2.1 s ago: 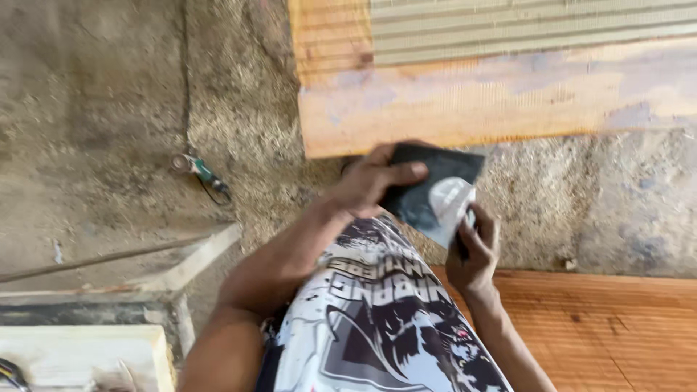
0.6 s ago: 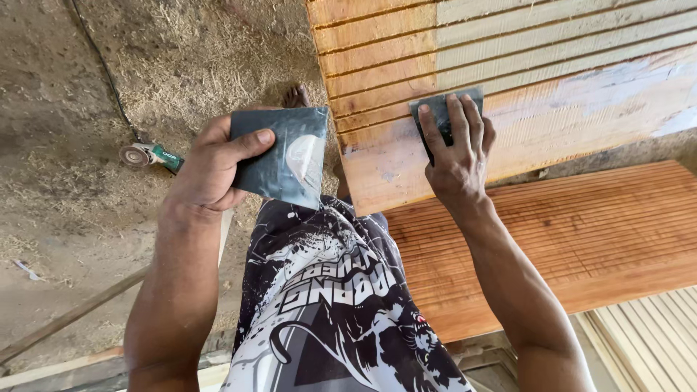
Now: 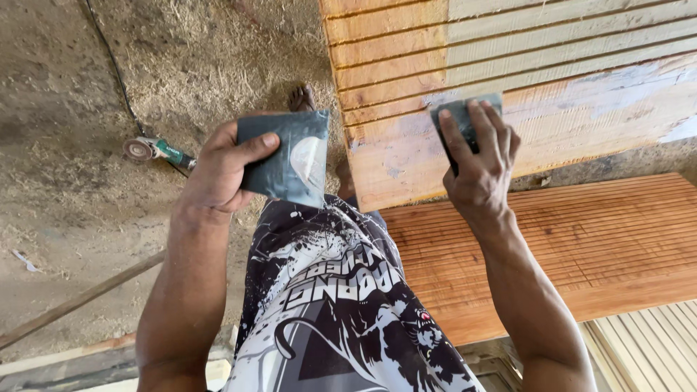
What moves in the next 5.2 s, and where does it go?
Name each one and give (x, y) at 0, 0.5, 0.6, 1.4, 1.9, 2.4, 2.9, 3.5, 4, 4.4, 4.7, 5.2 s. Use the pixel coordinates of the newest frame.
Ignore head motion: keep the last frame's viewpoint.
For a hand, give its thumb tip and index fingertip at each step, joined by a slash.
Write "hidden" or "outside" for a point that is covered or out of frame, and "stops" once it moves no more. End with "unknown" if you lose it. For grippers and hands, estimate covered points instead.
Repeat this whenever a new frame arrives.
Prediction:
dark square scraper with putty blob: (283, 156) (270, 150) (273, 151) (274, 156) (260, 145) (267, 136) (252, 125) (366, 137) (270, 69) (261, 24) (261, 8) (243, 9)
dark square putty scraper: (467, 125) (459, 94) (461, 96) (462, 111) (462, 76) (475, 71) (462, 67) (439, 168) (469, 89) (467, 30) (462, 42) (470, 5)
left hand: (272, 136)/(285, 127) (259, 134)/(271, 128) (259, 130)/(270, 125) (262, 135)/(277, 123) (245, 129)/(260, 118) (253, 117)/(273, 107) (236, 103)/(258, 85) (359, 114)/(361, 103) (263, 38)/(274, 38) outside outside outside
right hand: (458, 140)/(444, 111) (454, 123)/(437, 85) (454, 121)/(436, 85) (456, 137)/(440, 96) (453, 101)/(436, 62) (466, 95)/(451, 56) (456, 99)/(436, 51) (456, 204)/(408, 178) (466, 116)/(435, 91) (453, 64)/(440, 17) (451, 75)/(435, 24) (462, 44)/outside

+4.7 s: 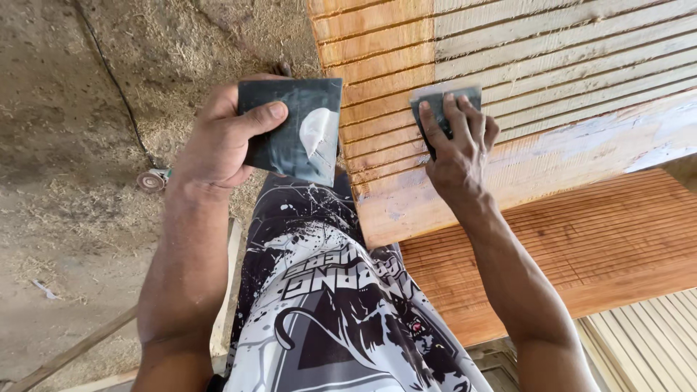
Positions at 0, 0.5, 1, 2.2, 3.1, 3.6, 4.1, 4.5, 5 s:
dark square scraper with putty blob: (290, 128) (275, 128) (265, 130) (243, 122) (238, 104) (240, 93) (258, 88) (256, 80) (263, 67)
dark square putty scraper: (448, 117) (452, 89) (453, 88) (453, 70) (455, 65) (448, 62) (466, 59) (465, 32) (454, 31)
left hand: (280, 108)/(293, 102) (263, 108)/(279, 98) (254, 112)/(270, 104) (227, 103)/(245, 93) (224, 78)/(245, 73) (224, 67)/(246, 60) (244, 65)/(264, 58) (242, 53)/(264, 45) (249, 40)/(271, 37)
right hand: (440, 139)/(425, 104) (448, 116)/(429, 80) (445, 111)/(428, 77) (447, 102)/(429, 61) (449, 87)/(431, 47) (440, 94)/(420, 47) (457, 89)/(441, 42) (454, 62)/(438, 17) (447, 68)/(425, 19)

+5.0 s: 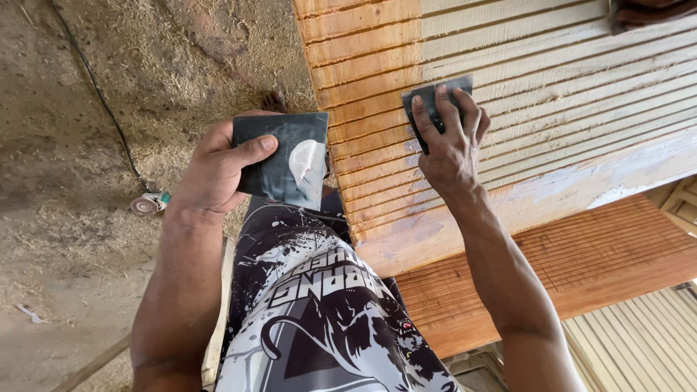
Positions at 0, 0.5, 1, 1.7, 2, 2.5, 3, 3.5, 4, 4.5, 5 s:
dark square scraper with putty blob: (280, 158) (279, 162) (303, 150) (360, 133) (310, 104) (309, 118) (307, 112) (300, 122) (317, 121) (328, 113) (335, 112)
dark square putty scraper: (438, 110) (466, 119) (470, 117) (414, 195) (449, 106) (442, 97) (458, 95) (470, 99) (490, 91) (514, 79) (546, 65)
left hand: (270, 141)/(285, 130) (271, 144)/(284, 131) (297, 132)/(308, 123) (356, 104)/(358, 95) (306, 80)/(313, 80) (302, 91)/(314, 87) (298, 90)/(311, 87) (293, 91)/(304, 84) (312, 97)/(320, 94) (324, 92)/(330, 85) (335, 89)/(342, 83)
right hand: (432, 137)/(414, 102) (461, 128)/(453, 99) (480, 145)/(468, 94) (427, 206)/(388, 198) (445, 140)/(425, 105) (432, 124)/(417, 85) (447, 119)/(432, 81) (469, 121)/(451, 81) (485, 118)/(468, 81) (502, 104)/(491, 70) (531, 92)/(525, 57)

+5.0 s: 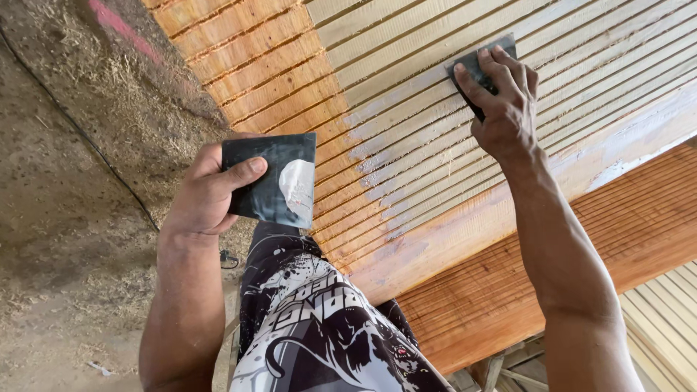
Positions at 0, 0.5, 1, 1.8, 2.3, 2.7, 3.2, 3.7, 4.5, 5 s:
dark square scraper with putty blob: (270, 179) (262, 190) (216, 220) (212, 222) (204, 223) (196, 226) (199, 228) (229, 246) (236, 226) (209, 178)
dark square putty scraper: (482, 72) (404, 130) (376, 130) (370, 109) (371, 127) (367, 96) (363, 107) (373, 87) (351, 76) (352, 100)
left hand: (261, 161)/(273, 150) (247, 174)/(261, 158) (201, 209)/(219, 192) (192, 212)/(212, 195) (183, 211)/(205, 191) (174, 217)/(198, 195) (178, 218)/(203, 197) (207, 239)/(223, 216) (220, 216)/(237, 193) (192, 158)/(212, 144)
right hand: (478, 98)/(457, 70) (409, 148)/(380, 130) (373, 152)/(347, 127) (373, 135)/(340, 106) (376, 148)/(342, 120) (371, 120)/(337, 92) (371, 139)/(333, 102) (386, 104)/(355, 70) (356, 102)/(322, 76) (362, 133)/(323, 93)

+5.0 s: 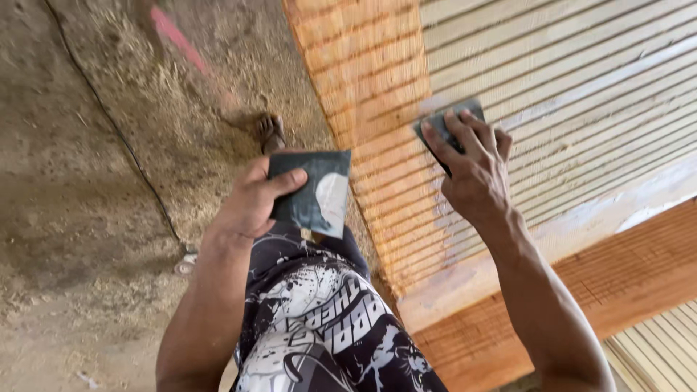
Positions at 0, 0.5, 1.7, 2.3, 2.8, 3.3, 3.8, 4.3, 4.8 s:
dark square scraper with putty blob: (309, 191) (314, 160) (360, 117) (296, 111) (301, 135) (278, 151) (271, 143) (255, 140) (259, 124)
dark square putty scraper: (450, 131) (450, 97) (404, 149) (450, 105) (446, 108) (448, 75) (446, 76) (450, 89) (446, 54)
left hand: (301, 171)/(311, 159) (307, 135)/(316, 129) (358, 92)/(373, 89) (289, 84)/(305, 79) (291, 118)/(308, 108) (264, 137)/(279, 121) (256, 130)/(271, 113) (239, 126)/(258, 109) (239, 107)/(258, 96)
right hand: (451, 161)/(426, 122) (454, 126)/(423, 94) (422, 175)/(372, 157) (445, 143)/(425, 101) (447, 142)/(424, 102) (445, 109)/(422, 68) (438, 116)/(420, 69) (451, 123)/(425, 82) (446, 95)/(420, 48)

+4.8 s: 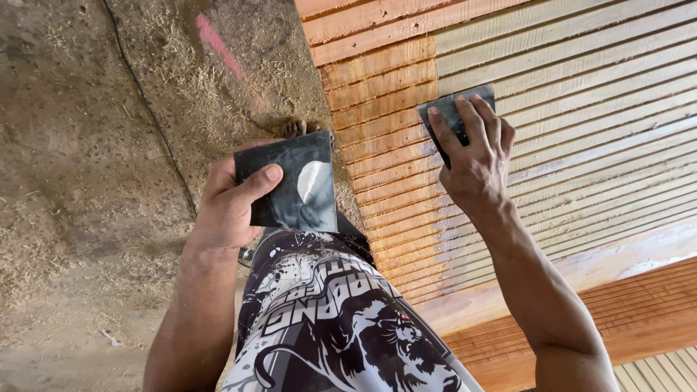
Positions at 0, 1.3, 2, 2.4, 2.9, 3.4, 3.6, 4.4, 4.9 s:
dark square scraper with putty blob: (288, 183) (285, 180) (275, 188) (276, 193) (288, 182) (283, 187) (286, 184) (267, 188) (281, 185)
dark square putty scraper: (457, 120) (453, 103) (469, 117) (460, 91) (453, 86) (461, 91) (454, 83) (447, 68) (445, 85)
left hand: (274, 172)/(289, 158) (272, 170)/(288, 157) (263, 181)/(279, 168) (262, 185)/(282, 168) (275, 175)/(295, 160) (272, 178)/(290, 160) (272, 174)/(287, 154) (251, 180)/(269, 161) (266, 174)/(282, 157)
right hand: (454, 153)/(434, 114) (445, 133)/(426, 93) (462, 137)/(446, 106) (456, 118)/(436, 80) (446, 118)/(427, 76) (455, 116)/(436, 79) (451, 113)/(429, 73) (444, 98)/(421, 55) (444, 112)/(421, 67)

